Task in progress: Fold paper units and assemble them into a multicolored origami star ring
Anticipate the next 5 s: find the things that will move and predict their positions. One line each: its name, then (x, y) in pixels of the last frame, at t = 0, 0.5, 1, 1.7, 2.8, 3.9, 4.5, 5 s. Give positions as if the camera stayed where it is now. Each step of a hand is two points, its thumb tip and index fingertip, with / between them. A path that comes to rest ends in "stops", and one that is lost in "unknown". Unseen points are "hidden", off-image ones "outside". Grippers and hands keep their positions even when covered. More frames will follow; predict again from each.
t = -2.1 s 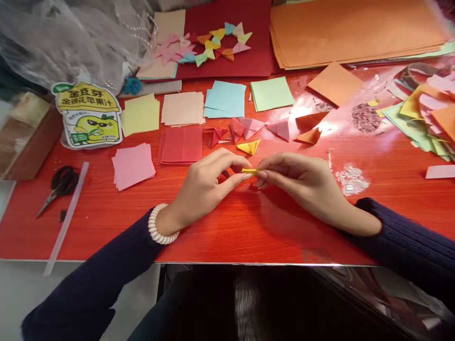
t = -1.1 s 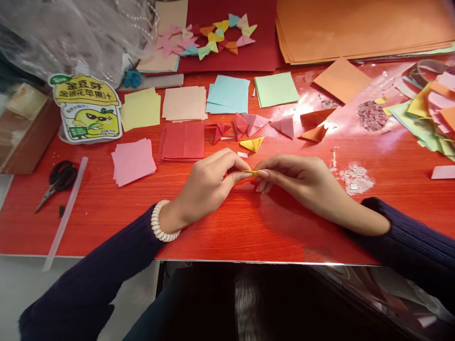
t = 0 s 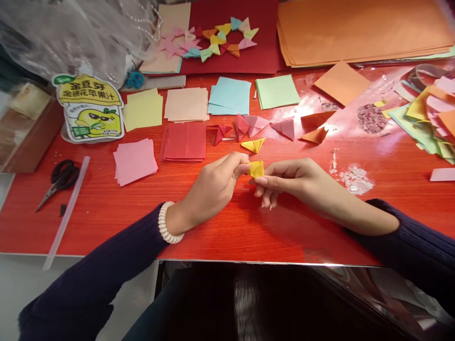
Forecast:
yellow folded paper unit: (256, 170) (256, 169) (255, 169) (256, 177) (254, 186) (261, 160) stops
red folded paper unit: (242, 126) (242, 126) (242, 126) (242, 126) (242, 126) (242, 126) (273, 134) (253, 151)
left hand: (248, 166)/(248, 176) (250, 162)/(240, 180) (249, 158)/(245, 170) (257, 180)/(252, 185) (255, 185)/(252, 190) (222, 132)/(224, 129) (274, 142)/(274, 129) (272, 153)/(259, 161)
right hand: (255, 182)/(260, 194) (256, 179)/(257, 192) (256, 180)/(257, 192) (257, 188)/(266, 201) (256, 198)/(269, 207) (286, 148)/(275, 139) (303, 147)/(293, 161) (272, 158)/(265, 181)

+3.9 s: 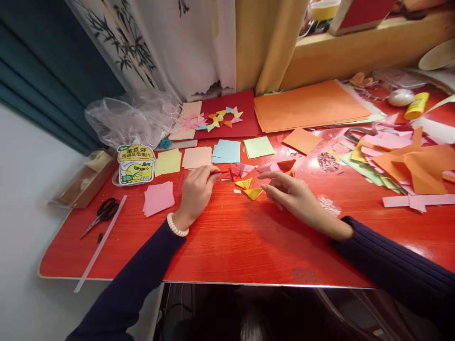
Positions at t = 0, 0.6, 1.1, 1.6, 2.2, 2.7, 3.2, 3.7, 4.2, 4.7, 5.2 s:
red folded paper unit: (236, 170) (254, 177) (243, 189) (221, 175) (223, 177) (221, 174) (221, 176) (225, 197) (222, 177) (224, 171) (221, 180)
left hand: (221, 177)/(223, 175) (249, 185)/(252, 176) (250, 190)/(245, 196) (219, 174)/(224, 175) (216, 173)/(222, 170) (216, 175)/(216, 166) (214, 174)/(225, 167) (227, 203)/(228, 203) (218, 174)/(221, 171) (221, 177)/(219, 174) (217, 176)/(221, 182)
right hand: (262, 187)/(257, 181) (266, 187)/(266, 196) (250, 194)/(251, 209) (233, 175)/(233, 175) (224, 169)/(224, 173) (220, 180)/(221, 183) (222, 182)/(219, 180) (229, 192)/(231, 194) (217, 181)/(221, 189) (222, 178)/(219, 182) (215, 190)/(224, 193)

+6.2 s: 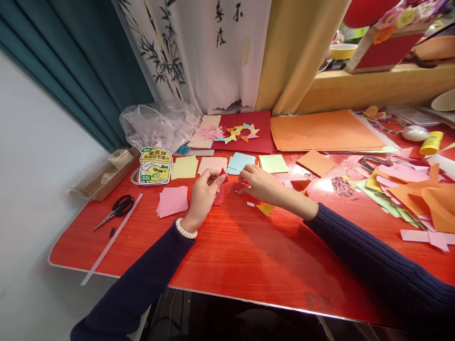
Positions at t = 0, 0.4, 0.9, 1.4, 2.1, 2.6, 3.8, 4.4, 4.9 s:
red folded paper unit: (223, 175) (225, 177) (231, 184) (233, 184) (230, 186) (227, 180) (251, 200) (253, 204) (255, 206)
red folded paper unit: (240, 187) (244, 173) (243, 181) (242, 182) (232, 194) stops
orange folded paper unit: (301, 184) (301, 184) (301, 184) (301, 184) (301, 184) (301, 184) (270, 201) (274, 205) (271, 212)
left hand: (225, 175)/(223, 178) (228, 177)/(229, 180) (233, 182)/(230, 185) (235, 185)/(231, 190) (233, 187)/(230, 190) (231, 181)/(228, 183) (252, 201)/(251, 203) (254, 206)/(254, 207) (256, 207)/(256, 207)
right hand: (240, 192)/(241, 185) (242, 175)/(244, 180) (239, 185)/(245, 186) (244, 176)/(248, 187) (265, 167)/(265, 170) (302, 176)/(303, 167) (269, 206)/(265, 198) (269, 209)/(267, 207) (273, 213)/(268, 213)

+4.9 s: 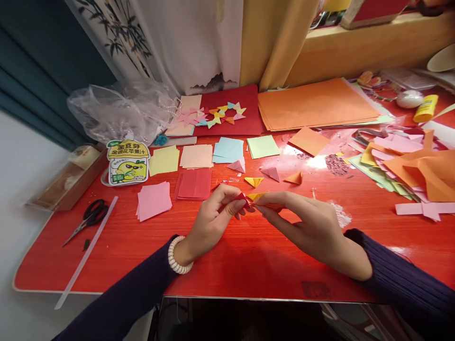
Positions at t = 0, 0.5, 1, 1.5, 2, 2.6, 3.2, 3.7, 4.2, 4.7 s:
red folded paper unit: (243, 200) (245, 201) (248, 203) (249, 205) (248, 206) (245, 202) (244, 216) (245, 221) (242, 195) (242, 198)
orange folded paper unit: (262, 205) (253, 207) (253, 207) (253, 207) (252, 208) (256, 206) (254, 214) (256, 204) (256, 196) (255, 199)
left hand: (244, 201)/(244, 202) (242, 204)/(243, 203) (242, 204)/(249, 205) (243, 205)/(250, 206) (244, 205)/(251, 206) (247, 206)/(245, 203) (247, 218)/(254, 212) (242, 217)/(252, 215) (243, 197)/(248, 206) (247, 201)/(248, 212)
right hand: (264, 206)/(258, 208) (267, 222)/(253, 215) (268, 220)/(253, 214) (265, 215)/(258, 211) (266, 218)/(258, 217) (257, 211)/(256, 205) (266, 218)/(260, 220) (263, 218)/(255, 221) (258, 200)/(260, 215) (252, 207)/(260, 221)

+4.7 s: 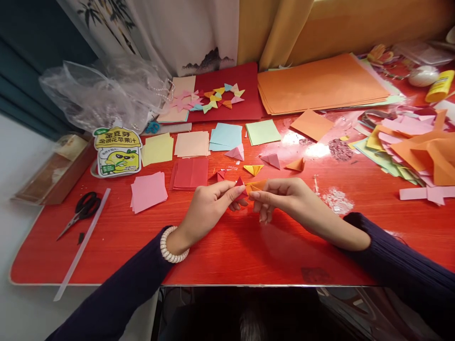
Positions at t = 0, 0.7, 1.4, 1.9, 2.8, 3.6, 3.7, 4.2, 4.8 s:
yellow folded paper unit: (258, 186) (258, 186) (258, 186) (255, 188) (272, 187) (261, 185) (260, 187) (259, 181) (269, 184)
red folded paper unit: (240, 187) (226, 178) (236, 199) (230, 193) (238, 198) (241, 206) (240, 206) (240, 206) (243, 203)
orange folded paper unit: (254, 188) (236, 166) (240, 179) (233, 174) (240, 178) (244, 185) stops
orange folded paper unit: (296, 165) (294, 165) (263, 177) stops
left hand: (245, 189)/(247, 201) (236, 178)/(231, 165) (241, 188)/(236, 168) (235, 181)/(230, 168) (242, 187)/(245, 181) (250, 192)/(251, 190) stops
right hand: (250, 195)/(260, 210) (290, 162)/(296, 152) (288, 164)/(284, 166) (258, 189)/(254, 176) (264, 188)/(273, 189) (257, 190)/(254, 194) (257, 193)/(253, 192) (266, 183)/(252, 175) (266, 189)/(268, 183)

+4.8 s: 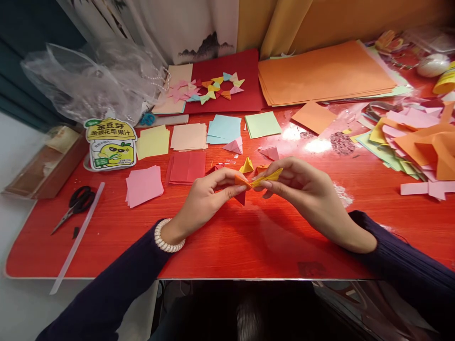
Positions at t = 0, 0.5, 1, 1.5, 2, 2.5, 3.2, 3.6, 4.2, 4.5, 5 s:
yellow folded paper unit: (267, 177) (269, 178) (268, 179) (268, 180) (267, 180) (258, 178) (255, 182) (254, 183) (233, 177) (243, 190) (244, 186)
red folded paper unit: (240, 197) (241, 197) (241, 198) (241, 200) (242, 203) (238, 202) (238, 204) (237, 206) (221, 203) (227, 212) (228, 208)
orange folded paper unit: (242, 179) (244, 181) (245, 182) (244, 183) (246, 186) (243, 188) (242, 191) (243, 193) (222, 188) (231, 199) (231, 196)
pink folded paper unit: (270, 152) (270, 152) (270, 152) (270, 152) (270, 152) (270, 152) (270, 152) (270, 152) (270, 152) (270, 152) (292, 140)
left hand: (247, 187)/(248, 184) (249, 189)/(250, 186) (247, 191)/(250, 186) (248, 192)/(251, 187) (249, 194)/(250, 186) (247, 186)/(243, 184) (245, 182)/(246, 184) (246, 185)/(246, 185) (233, 174)/(234, 169) (243, 188)/(244, 183) (244, 187)/(243, 178)
right hand: (264, 183)/(267, 176) (267, 188)/(267, 177) (266, 188)/(267, 179) (264, 188)/(264, 179) (262, 189)/(263, 181) (260, 183)/(264, 197) (253, 183)/(264, 203) (255, 186)/(260, 205) (282, 158)/(277, 162) (275, 154)/(276, 141) (291, 144)/(294, 138)

